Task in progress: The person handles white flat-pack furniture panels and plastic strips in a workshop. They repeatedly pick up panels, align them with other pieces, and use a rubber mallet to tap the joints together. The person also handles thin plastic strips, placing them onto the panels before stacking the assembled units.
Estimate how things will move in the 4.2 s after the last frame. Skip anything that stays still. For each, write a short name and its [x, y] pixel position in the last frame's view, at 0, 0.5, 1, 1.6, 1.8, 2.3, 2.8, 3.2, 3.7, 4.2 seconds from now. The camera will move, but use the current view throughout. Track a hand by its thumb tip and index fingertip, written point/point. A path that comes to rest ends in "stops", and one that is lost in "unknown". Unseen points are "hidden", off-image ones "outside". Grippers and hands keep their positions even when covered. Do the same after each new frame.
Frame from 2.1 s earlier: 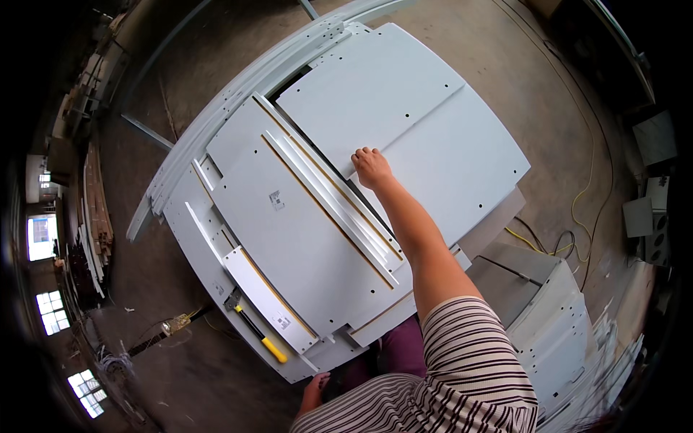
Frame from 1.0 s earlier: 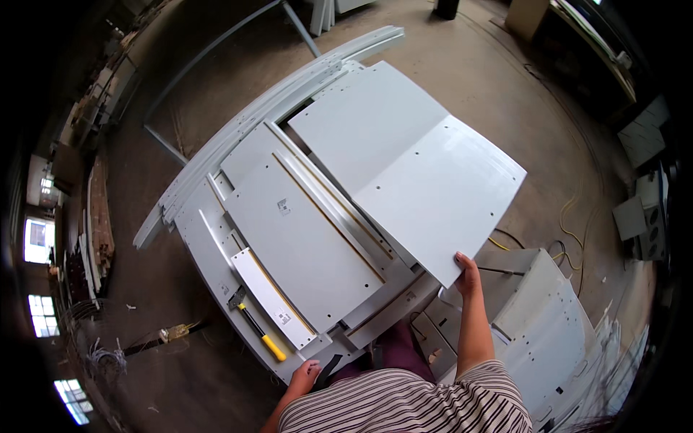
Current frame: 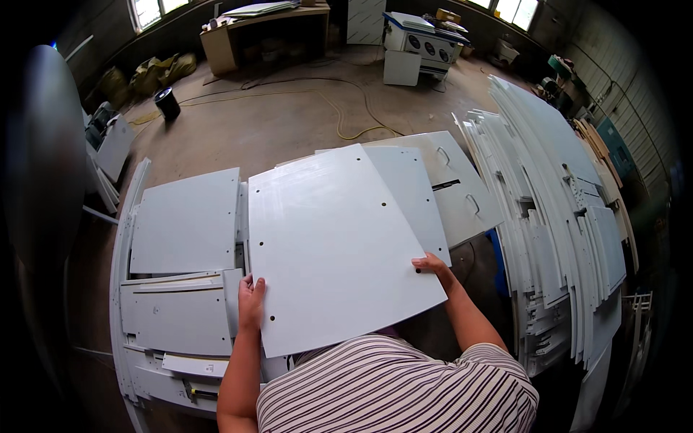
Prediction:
white panel with six holes: [330, 249] [359, 216] [354, 217] [354, 221] [355, 221] [361, 222] [385, 227] [416, 224] [424, 218] [428, 214]
white drilled panel: [414, 200] [414, 200] [398, 195] hidden hidden hidden hidden hidden hidden hidden
white plastic strap: hidden hidden hidden hidden hidden [285, 252] [285, 252] [285, 252] [314, 245] [309, 238]
left hand: [261, 278]/[257, 273] [311, 250]/[291, 246] [327, 261]/[316, 259] [323, 261]/[308, 240] [321, 253]/[309, 237] [318, 249]/[321, 249] [354, 263]/[363, 261] [393, 260]/[399, 259] [295, 225]/[301, 230] [266, 223]/[271, 218]
right hand: [414, 262]/[404, 257] [428, 219]/[436, 209] [403, 200]/[408, 193] [407, 203]/[412, 200] [408, 211]/[414, 205] [429, 243]/[427, 251] [459, 241]/[454, 243] [485, 242]/[480, 245] [482, 220]/[481, 215] [471, 209]/[469, 208]

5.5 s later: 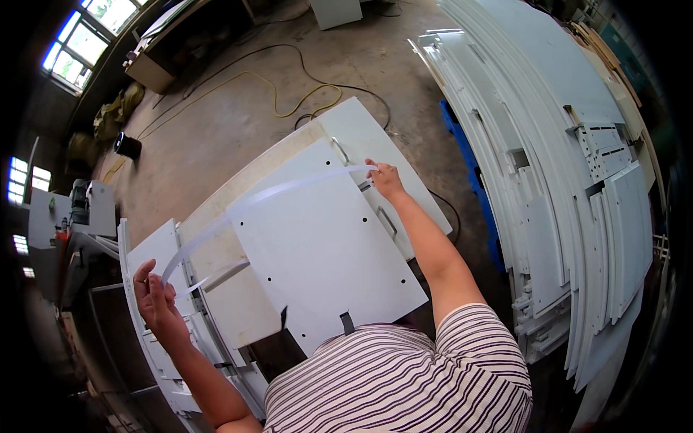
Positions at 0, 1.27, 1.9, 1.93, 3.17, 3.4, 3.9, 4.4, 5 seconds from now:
white panel with six holes: [319, 247] [331, 235] [335, 226] [332, 227] [326, 234] [310, 218] [308, 186] [316, 180] [297, 192]
white plastic strap: [265, 195] [308, 215] [308, 207] [305, 205] [306, 211] [292, 187] [287, 158] [297, 153] [278, 162]
white plastic strap: hidden hidden hidden hidden hidden hidden hidden [243, 267] [210, 238]
left hand: [151, 276]/[152, 262] [308, 327]/[309, 324] [308, 314]/[317, 318] [305, 314]/[315, 318] [301, 327]/[314, 332] [279, 305]/[292, 311] [280, 270]/[289, 277] [222, 280]/[231, 283] [241, 289]/[250, 285]
right hand: [371, 167]/[369, 174] [422, 252]/[429, 248] [416, 256]/[409, 258] [413, 255]/[406, 258] [419, 267]/[421, 272] [398, 242]/[402, 247] [389, 207]/[391, 206] [398, 215]/[406, 213] [260, 260]/[240, 231]

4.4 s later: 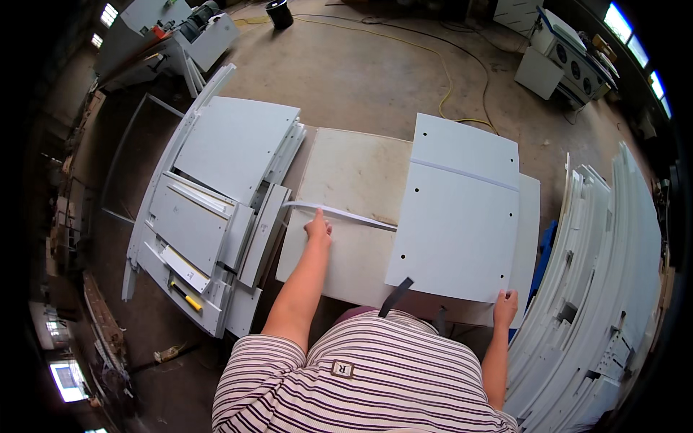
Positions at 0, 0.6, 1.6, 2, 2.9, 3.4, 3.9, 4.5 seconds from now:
white plastic strap: [341, 213] [394, 188] [453, 227] [453, 221] [452, 228] [443, 221] [444, 226] [455, 227]
left hand: [317, 208]/[319, 217] [406, 268]/[417, 271] [440, 192]/[430, 160] [430, 201]/[429, 175] [378, 233]/[379, 212] [379, 243]/[374, 247] [384, 247]/[390, 250] [397, 244]/[390, 249]
right hand: [504, 291]/[508, 294] [424, 249]/[443, 218] [512, 251]/[511, 246] [506, 247]/[505, 244] [508, 298]/[507, 298] [498, 283]/[498, 283] [489, 280]/[488, 282] [503, 273]/[502, 278]

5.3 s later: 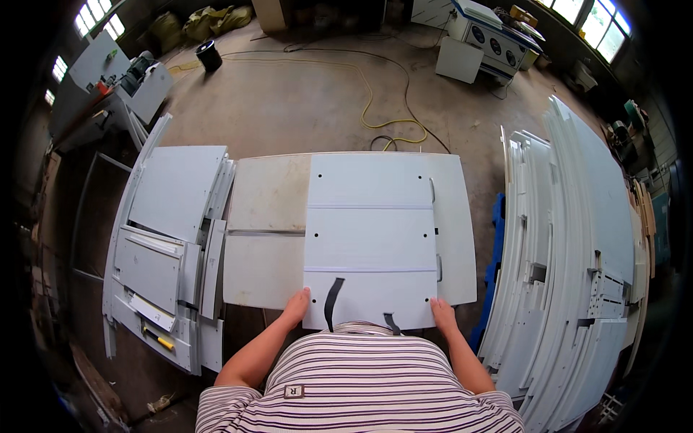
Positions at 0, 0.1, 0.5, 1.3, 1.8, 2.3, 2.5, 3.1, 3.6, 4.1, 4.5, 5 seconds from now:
white panel with six holes: [371, 236] [369, 243] [372, 238] [394, 238] [544, 240] [609, 254] [615, 241] [627, 206] [640, 215] [637, 224] [643, 231] hidden
white plastic strap: [370, 208] [368, 212] [373, 211] [399, 206] [562, 210] [625, 235] [627, 225] [632, 192] [642, 202] [637, 207] [645, 217] hidden
white plastic strap: [370, 270] [368, 277] [370, 276] [400, 268] [544, 268] [609, 264] [613, 246] [628, 213] [641, 227] [638, 233] [644, 237] hidden
left hand: [305, 288]/[306, 293] [304, 292]/[306, 299] [305, 241]/[306, 243] [312, 244]/[318, 241] [460, 212]/[464, 209] [581, 200]/[576, 208] [592, 193]/[585, 196] [604, 192]/[599, 183] [619, 231]/[610, 216] [623, 236]/[615, 224] [560, 210]/[568, 196] [438, 301]/[431, 281]
right hand: [432, 298]/[434, 307] [431, 305]/[432, 312] [418, 263]/[426, 265] [437, 224]/[439, 235] [568, 241]/[562, 253] [611, 276]/[605, 285] [611, 269]/[606, 277] [615, 228]/[621, 229] [615, 245]/[623, 248] [601, 247]/[607, 249] [585, 254]/[593, 248] [554, 290]/[556, 279]

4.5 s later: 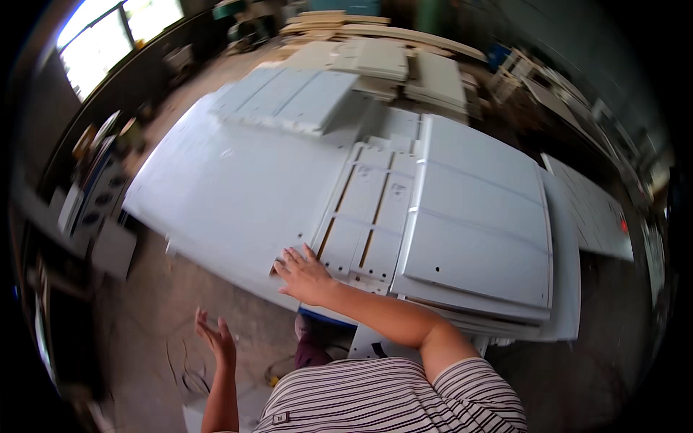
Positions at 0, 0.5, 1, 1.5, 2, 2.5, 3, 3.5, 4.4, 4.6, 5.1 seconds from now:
left hand: [220, 324]/[200, 311] outside outside outside outside outside unknown
right hand: [283, 289]/[279, 262] [321, 377]/[307, 368] outside outside outside outside unknown

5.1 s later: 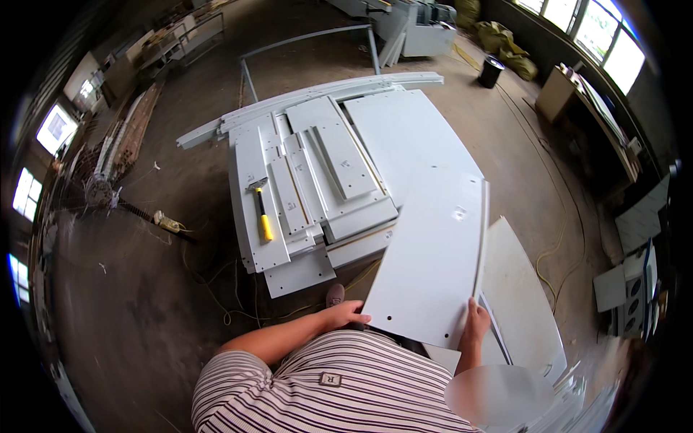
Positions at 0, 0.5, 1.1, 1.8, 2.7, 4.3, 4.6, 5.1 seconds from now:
wide white grooved panel with label: [433, 254] [351, 224] [414, 188] [430, 149] stops
narrow white grooved boards: [289, 195] [289, 195] [289, 195] [291, 197] [311, 210] [517, 357] stops
left hand: [372, 318]/[373, 317] [311, 283]/[318, 280] [383, 217]/[386, 218] [299, 242]/[299, 248] [327, 252]/[330, 251] [333, 289]/[333, 290] [323, 256]/[318, 255] [279, 245]/[260, 236]
right hand: [472, 300]/[469, 317] [397, 240]/[405, 257] [457, 228]/[451, 226] [338, 221]/[344, 218] [343, 240]/[350, 248] [493, 331]/[501, 327] [380, 285]/[383, 281] [343, 238]/[348, 235]

